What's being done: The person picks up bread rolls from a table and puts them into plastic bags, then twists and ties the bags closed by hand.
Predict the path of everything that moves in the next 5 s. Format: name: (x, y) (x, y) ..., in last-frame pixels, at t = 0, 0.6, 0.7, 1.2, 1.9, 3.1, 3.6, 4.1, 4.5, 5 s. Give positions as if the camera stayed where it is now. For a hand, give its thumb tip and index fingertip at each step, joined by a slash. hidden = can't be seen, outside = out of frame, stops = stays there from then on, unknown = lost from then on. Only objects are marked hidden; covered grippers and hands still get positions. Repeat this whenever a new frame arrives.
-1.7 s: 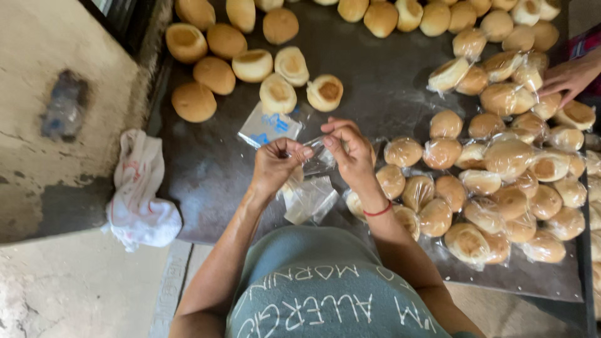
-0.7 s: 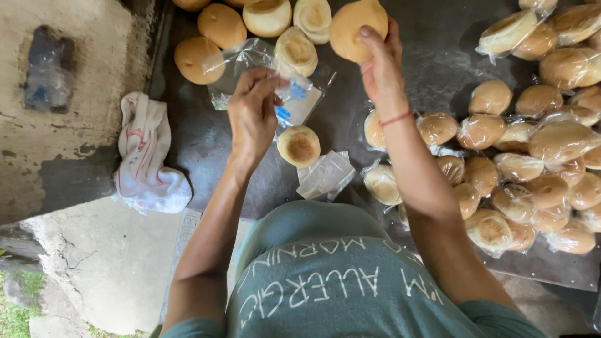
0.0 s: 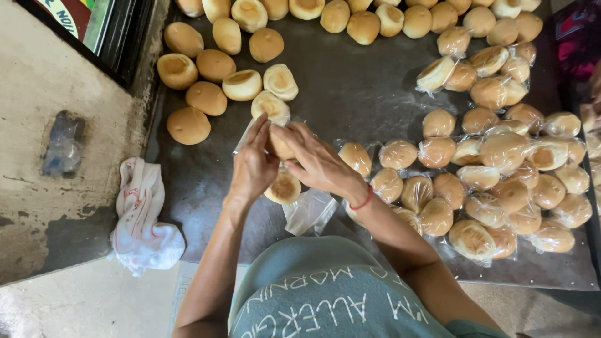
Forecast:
bread roll: (282, 141) (293, 193) (290, 191) (299, 114) (293, 174) (453, 156) stops
bread roll: (283, 188) (283, 188) (283, 188) (283, 188) (283, 188) (283, 188) (283, 188) (283, 188) (268, 196) (275, 175)
clear plastic bag: (280, 136) (292, 182) (289, 179) (304, 111) (295, 167) (453, 156) stops
clear plastic bag: hidden hidden hidden hidden hidden (305, 155) (303, 154) (288, 178) (260, 172) (235, 196)
left hand: (268, 151)/(269, 115) (273, 162)/(273, 151) (276, 153)/(273, 149) (282, 138)/(285, 142) (292, 144)/(285, 144) (292, 149)/(284, 124) (280, 154)/(283, 153) (280, 166)/(280, 164) (244, 173)/(243, 162) (251, 191)/(240, 169)
right hand: (290, 163)/(278, 127) (303, 156)/(302, 160) (304, 149)/(303, 155) (297, 161)/(295, 158) (301, 152)/(299, 146) (316, 157)/(316, 155) (309, 156)/(320, 142) (289, 166)/(297, 153) (277, 185)/(274, 164) (284, 180)/(275, 154)

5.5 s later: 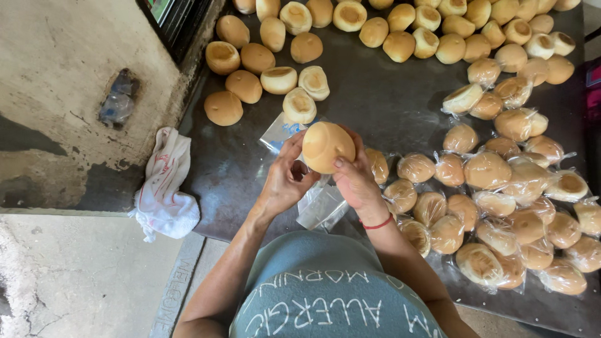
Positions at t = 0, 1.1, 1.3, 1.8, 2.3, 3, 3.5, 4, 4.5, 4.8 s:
bread roll: (328, 147) (329, 156) (324, 157) (315, 152) (319, 167) (320, 129) (321, 169) (317, 161) (319, 172) (330, 181)
clear plastic bag: (300, 167) (328, 149) (323, 150) (314, 150) (318, 160) (320, 131) (321, 166) (317, 158) (318, 169) (330, 179)
left hand: (316, 175)/(312, 134) (307, 162)/(320, 134) (309, 166)/(320, 134) (304, 163)/(308, 128) (305, 146)/(307, 132) (313, 138)/(317, 140) (324, 148)/(324, 140) (314, 142)/(311, 142) (318, 148)/(320, 145) (334, 152)/(331, 147)
right hand: (334, 164)/(337, 130) (324, 174)/(322, 144) (318, 174)/(318, 147) (313, 159)/(315, 137) (338, 153)/(335, 156) (325, 153)/(325, 152) (330, 140)/(329, 140) (329, 147)/(326, 142) (328, 150)/(332, 148) (339, 145)/(339, 144)

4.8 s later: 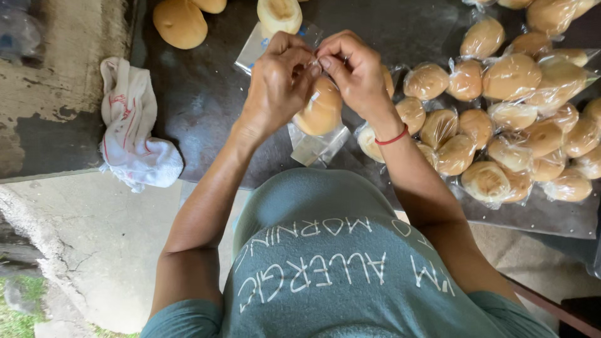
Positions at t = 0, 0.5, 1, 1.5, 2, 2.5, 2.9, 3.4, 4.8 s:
bread roll: (318, 107) (327, 76) (350, 40) (376, 0) outside stops
bread roll: (279, 14) (279, 14) (279, 14) (279, 14) (279, 14) (279, 14) (279, 14) (279, 14) (267, 20)
clear plastic bag: (318, 103) (327, 76) (350, 41) (376, 1) outside stops
clear plastic bag: hidden hidden hidden hidden hidden hidden (336, 88) (344, 69) (199, 47)
small bunch of clear plastic bags: (317, 146) (317, 146) (333, 131) (325, 92) (324, 89) (320, 109) stops
left hand: (316, 70)/(313, 63) (327, 39)/(330, 46) (339, 142)/(346, 116) (310, 62)/(312, 59) (316, 71)/(311, 56) (295, 56)/(308, 54) (352, 77)/(355, 66) (349, 55)/(338, 38) (204, 49)/(208, 45)
right hand: (323, 59)/(323, 57) (343, 53)/(341, 41) unknown

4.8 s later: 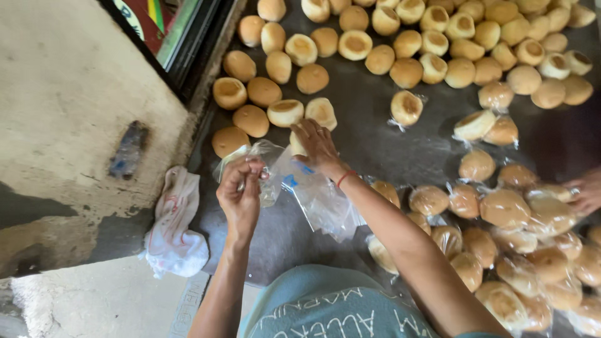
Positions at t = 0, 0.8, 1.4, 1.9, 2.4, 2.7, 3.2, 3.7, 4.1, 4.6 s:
bread roll: (300, 141) (322, 163) (317, 185) (306, 213) (300, 219) (316, 215) (317, 162) (324, 216) (325, 206) (386, 181)
clear plastic bag: (254, 167) (301, 169) (319, 180) (314, 204) (306, 207) (316, 209) (319, 158) (324, 210) (326, 204) (388, 180)
left hand: (257, 169)/(260, 166) (301, 185)/(300, 151) (300, 209)/(314, 178) (291, 215)/(301, 207) (288, 218)/(288, 203) (300, 203)/(299, 199) (305, 189)/(306, 188) (322, 215)/(321, 205) (320, 202)/(323, 203) (308, 203)/(297, 176)
right hand: (297, 155)/(297, 128) (316, 184)/(330, 146) (314, 195)/(311, 175) (333, 239)/(342, 229) (331, 229)/(329, 227) (332, 200)/(329, 203) (321, 213)/(321, 209) (330, 197)/(325, 195) (328, 210)/(326, 203) (421, 196)/(419, 195)

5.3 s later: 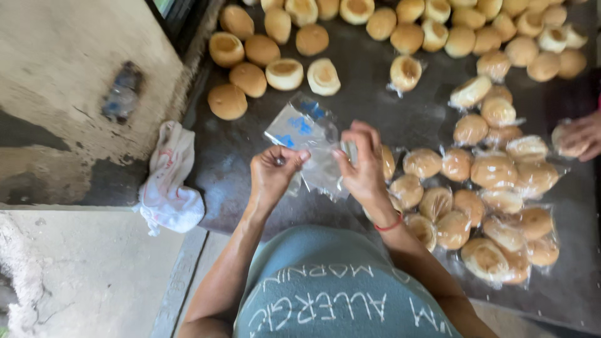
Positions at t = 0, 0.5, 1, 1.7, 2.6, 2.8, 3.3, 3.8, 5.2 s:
bread roll: (323, 77) (323, 77) (312, 76) (296, 153) (303, 158) (309, 189) (308, 141) (322, 183) (319, 162)
clear plastic bag: (320, 161) (285, 129) (253, 142) (297, 149) (307, 158) (309, 183) (308, 144) (323, 178) (320, 157)
left hand: (306, 153)/(303, 155) (265, 127)/(261, 126) (260, 129)/(257, 111) (284, 160)/(288, 131) (285, 166)/(298, 147) (289, 162)/(289, 150) (296, 145)/(292, 148) (316, 163)/(314, 151) (316, 145)/(315, 147)
right hand: (335, 152)/(344, 147) (309, 105)/(310, 91) (313, 76)/(321, 49) (299, 166)/(290, 138) (315, 161)/(315, 145) (326, 167)/(321, 168) (322, 156)/(321, 154) (323, 150)/(317, 147) (322, 153)/(322, 144)

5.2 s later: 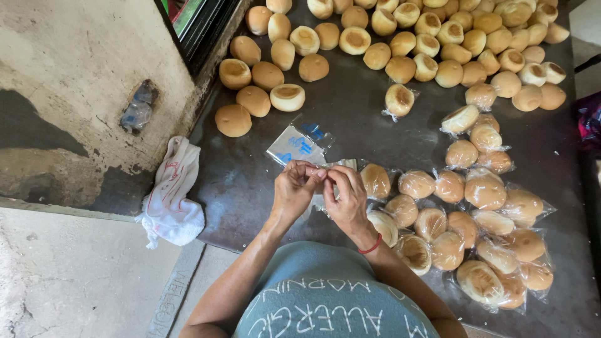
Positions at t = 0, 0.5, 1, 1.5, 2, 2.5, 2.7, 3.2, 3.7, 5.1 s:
bread roll: (320, 188) (328, 155) (424, 154) stops
bread roll: (287, 97) (287, 97) (287, 97) (287, 97) (287, 97) (287, 97) (288, 88) (293, 134) (300, 157) (319, 184)
clear plastic bag: (321, 183) (328, 157) (424, 154) stops
clear plastic bag: hidden hidden (324, 179) (322, 185) (317, 188) (285, 156) (263, 124) (261, 141) (297, 150) (320, 178)
left hand: (322, 173)/(320, 174) (332, 181)/(328, 179) (329, 175)/(325, 171) (309, 176)/(305, 179) (314, 175)/(313, 174) (267, 140)/(265, 140) (258, 133)/(258, 130) (284, 151)/(277, 131) (283, 163)/(287, 135) (308, 160)/(311, 152)
right hand: (327, 180)/(328, 172) (352, 173)/(353, 173) (397, 172)/(398, 164) (334, 171)/(339, 169) (327, 170)/(330, 168) (295, 134)/(298, 128) (286, 114)/(277, 86) (302, 120)/(296, 107) (301, 171)/(295, 136) (346, 150)/(341, 153)

